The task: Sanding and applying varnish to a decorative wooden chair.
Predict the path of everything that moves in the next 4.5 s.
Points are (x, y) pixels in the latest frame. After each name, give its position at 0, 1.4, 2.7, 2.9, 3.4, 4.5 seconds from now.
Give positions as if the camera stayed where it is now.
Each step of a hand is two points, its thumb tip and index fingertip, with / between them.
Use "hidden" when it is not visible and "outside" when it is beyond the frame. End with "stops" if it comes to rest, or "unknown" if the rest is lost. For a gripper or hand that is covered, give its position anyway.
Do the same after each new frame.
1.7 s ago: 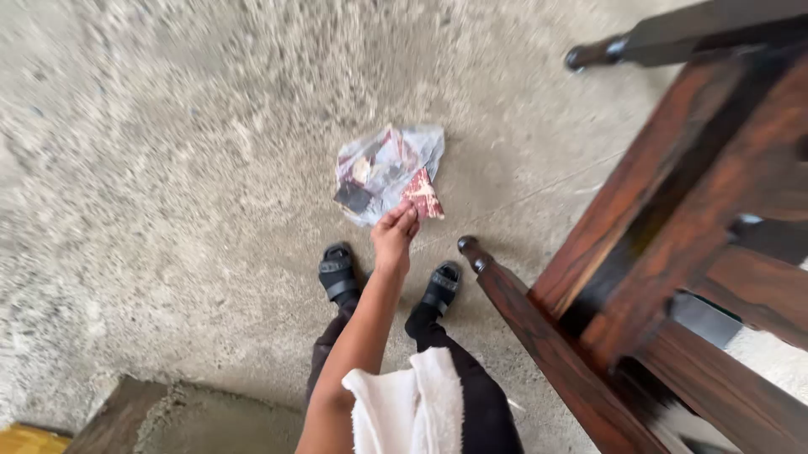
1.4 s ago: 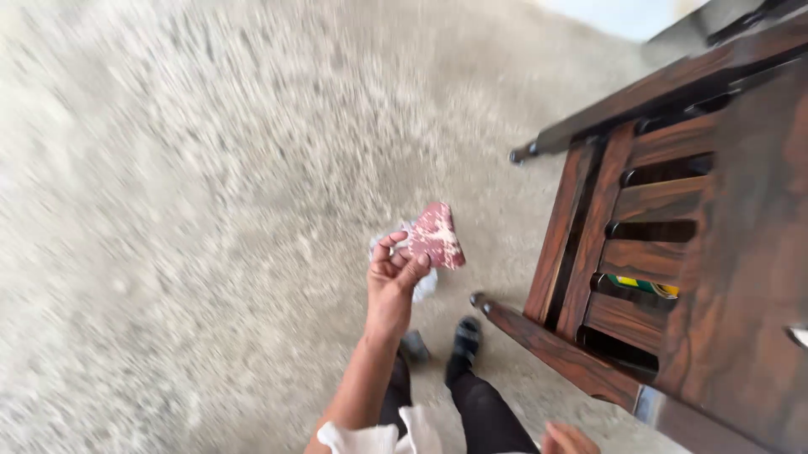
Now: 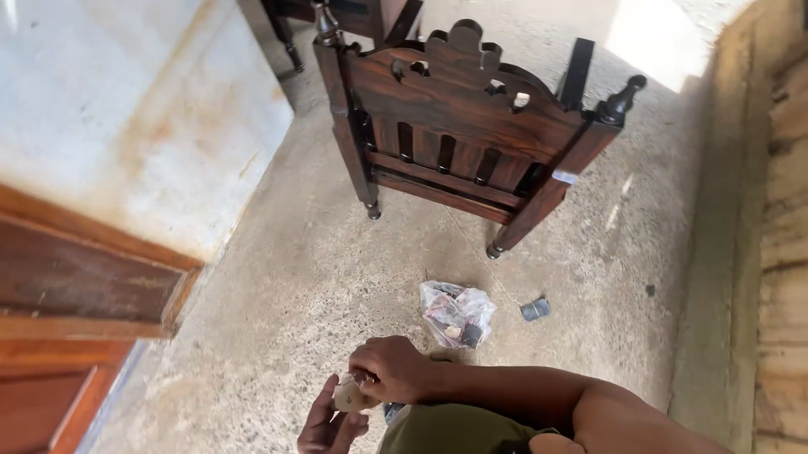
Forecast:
reddish folded sandpaper: (353, 395) (447, 146) (526, 40) (505, 40) (497, 31) (498, 33)
left hand: (354, 414)/(336, 381) (436, 144)/(434, 138) (434, 16)/outside (433, 13)/outside (435, 20)/outside (437, 12)/outside
right hand: (360, 385)/(360, 372) (440, 149)/(444, 149) (519, 36)/(518, 39) (500, 35)/(506, 41) (493, 29)/(500, 30) (490, 34)/(497, 30)

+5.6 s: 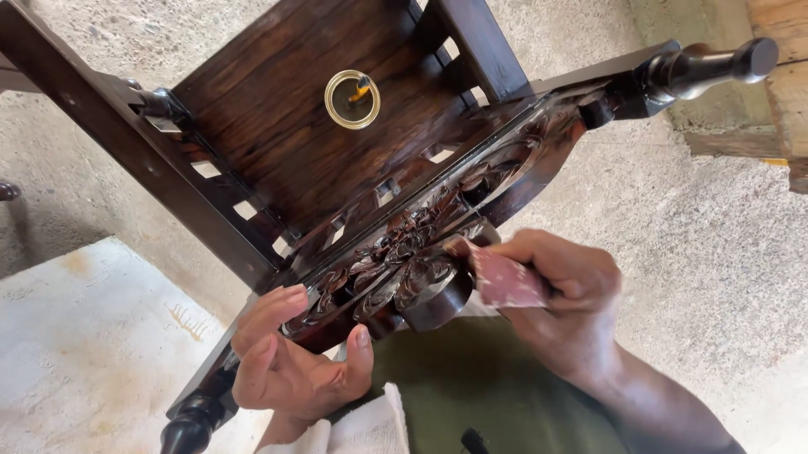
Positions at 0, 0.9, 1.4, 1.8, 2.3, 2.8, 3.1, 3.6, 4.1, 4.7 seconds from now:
reddish folded sandpaper: (502, 277) (486, 264) (486, 271) (503, 278) (504, 278) (514, 280) (662, 230) (629, 231) (506, 275) (494, 262)
left hand: (354, 322)/(267, 333) (354, 320)/(274, 334) (355, 321)/(276, 331) (354, 322)/(271, 338) (353, 322)/(276, 337) (354, 327)/(275, 338) (354, 325)/(290, 323) (361, 326)/(298, 311) (360, 327)/(297, 320) (359, 324)/(289, 326)
right hand: (475, 263)/(481, 255) (471, 264)/(479, 258) (465, 269)/(475, 259) (470, 269)/(482, 260) (473, 271)/(484, 260) (494, 276)/(505, 270) (644, 227)/(635, 228) (606, 236)/(603, 227) (477, 264)/(493, 268) (475, 260)/(496, 270)

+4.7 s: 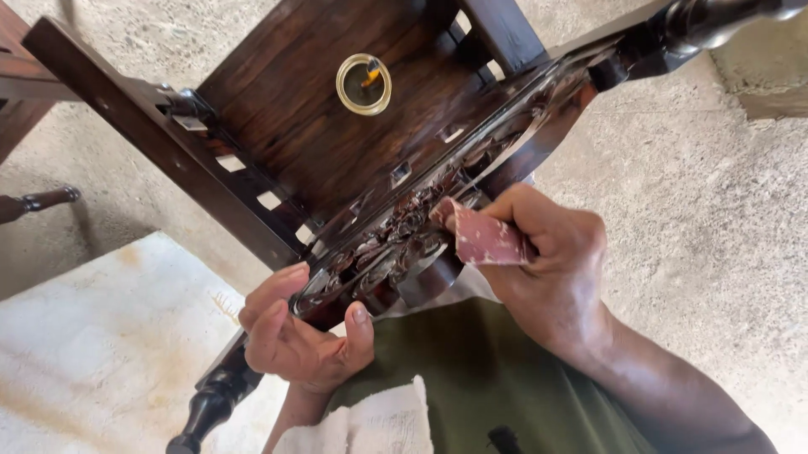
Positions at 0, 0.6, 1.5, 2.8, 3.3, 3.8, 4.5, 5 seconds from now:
reddish folded sandpaper: (485, 236) (476, 233) (495, 246) (573, 217) (617, 185) (545, 244) (487, 376) (370, 392)
left hand: (353, 303)/(276, 304) (350, 301)/(276, 303) (352, 303)/(276, 306) (328, 283)/(261, 284) (322, 291)/(257, 297) (309, 316)/(264, 306) (362, 392)/(364, 362) (355, 357)/(362, 335)
right hand: (464, 235)/(488, 244) (455, 234)/(485, 241) (462, 225)/(491, 238) (547, 211)/(561, 203) (596, 176)/(605, 191) (530, 231)/(529, 219) (482, 343)/(498, 346) (400, 397)/(384, 369)

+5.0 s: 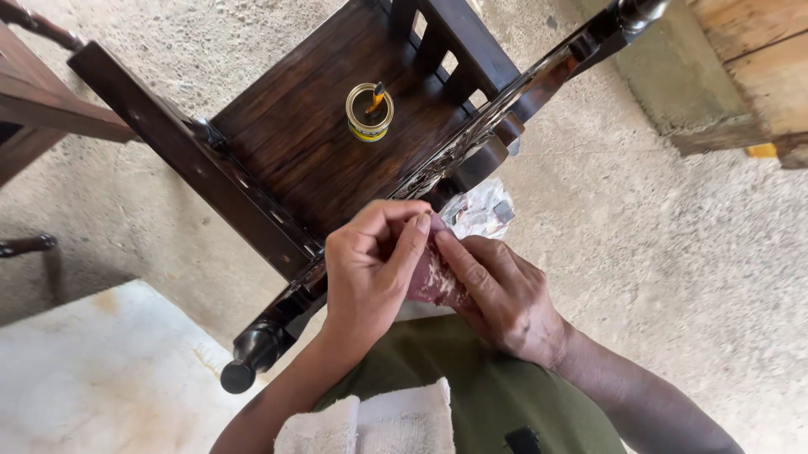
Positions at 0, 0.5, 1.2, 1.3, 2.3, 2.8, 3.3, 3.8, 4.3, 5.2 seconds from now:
reddish folded sandpaper: (433, 270) (439, 241) (440, 240) (435, 233) (414, 219) (438, 236) (431, 231) (420, 216) (448, 234) (446, 232)
left hand: (425, 220)/(427, 209) (437, 210)/(435, 177) (430, 198)/(432, 169) (423, 188)/(427, 161) (417, 194)/(428, 167) (420, 202)/(446, 181) (419, 200)/(436, 180) (422, 194)/(431, 167) (434, 205)/(447, 184) (429, 200)/(446, 180)
right hand: (452, 298)/(449, 236) (434, 265)/(455, 192) (449, 248)/(451, 178) (448, 248)/(447, 178) (449, 241)/(448, 177) (444, 255)/(462, 189) (443, 247)/(457, 186) (439, 245)/(453, 185) (451, 242)/(462, 188) (451, 239)/(457, 195)

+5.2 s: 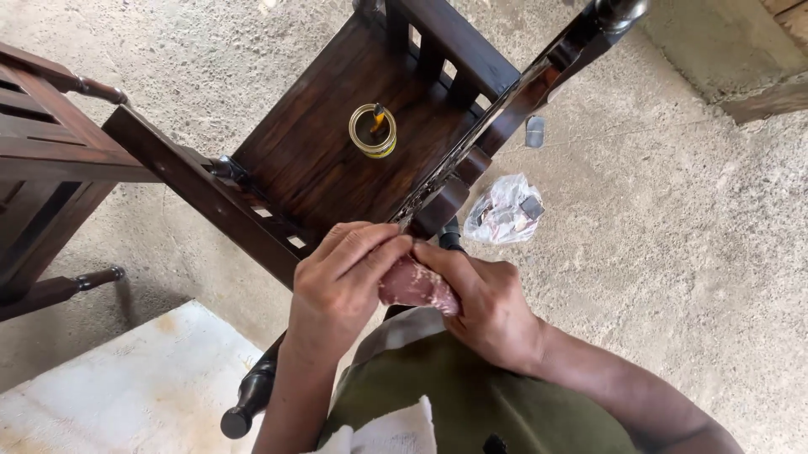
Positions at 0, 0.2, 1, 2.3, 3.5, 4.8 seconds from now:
reddish folded sandpaper: (414, 281) (397, 265) (470, 280) (415, 280) (411, 289) (513, 337)
left hand: (395, 250)/(405, 233) (386, 245)/(388, 219) (408, 256)/(420, 237) (390, 244)/(399, 230) (382, 253)/(388, 240) (335, 242)/(336, 204)
right hand: (425, 283)/(421, 244) (422, 275)/(409, 234) (463, 271)/(452, 246) (421, 279)/(415, 243) (429, 281)/(415, 245) (498, 334)/(512, 307)

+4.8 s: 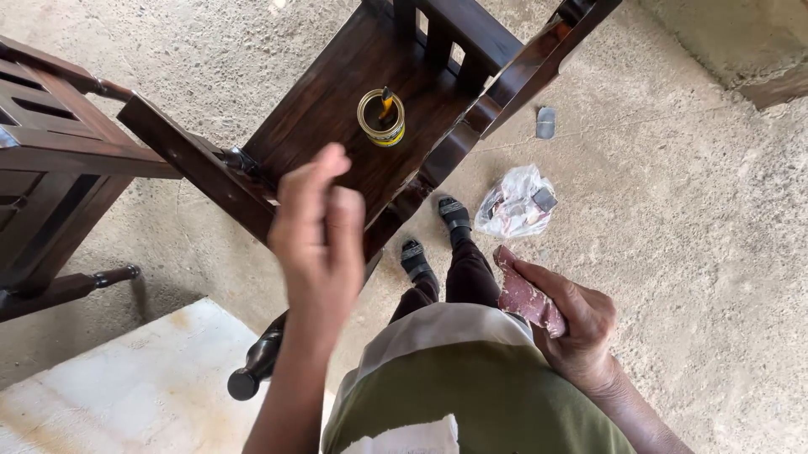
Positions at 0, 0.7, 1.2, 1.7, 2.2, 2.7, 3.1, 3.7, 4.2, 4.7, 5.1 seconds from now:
reddish folded sandpaper: (526, 296) (593, 244) (393, 302) (376, 290) (597, 210) (639, 129) (613, 113) (577, 9) (517, 18) (481, 82) (469, 94)
left hand: (339, 188)/(340, 154) (470, 367)/(464, 348) (390, 356)/(405, 290) (402, 373)/(394, 298) (383, 276)/(368, 244) (397, 226)/(376, 181) (365, 192)/(346, 170) (557, 6)/outside (492, 25)/outside (420, 129)/(359, 90) (416, 104)/(376, 89)
right hand: (511, 296)/(525, 264) (587, 234)/(579, 223) (400, 309)/(396, 263) (385, 294)/(381, 251) (592, 237)/(584, 234) (633, 139)/(628, 126) (607, 127)/(614, 112) (586, 27)/(559, 16) (519, 33)/(518, 27) (464, 89)/(484, 77) (464, 101)/(461, 81)

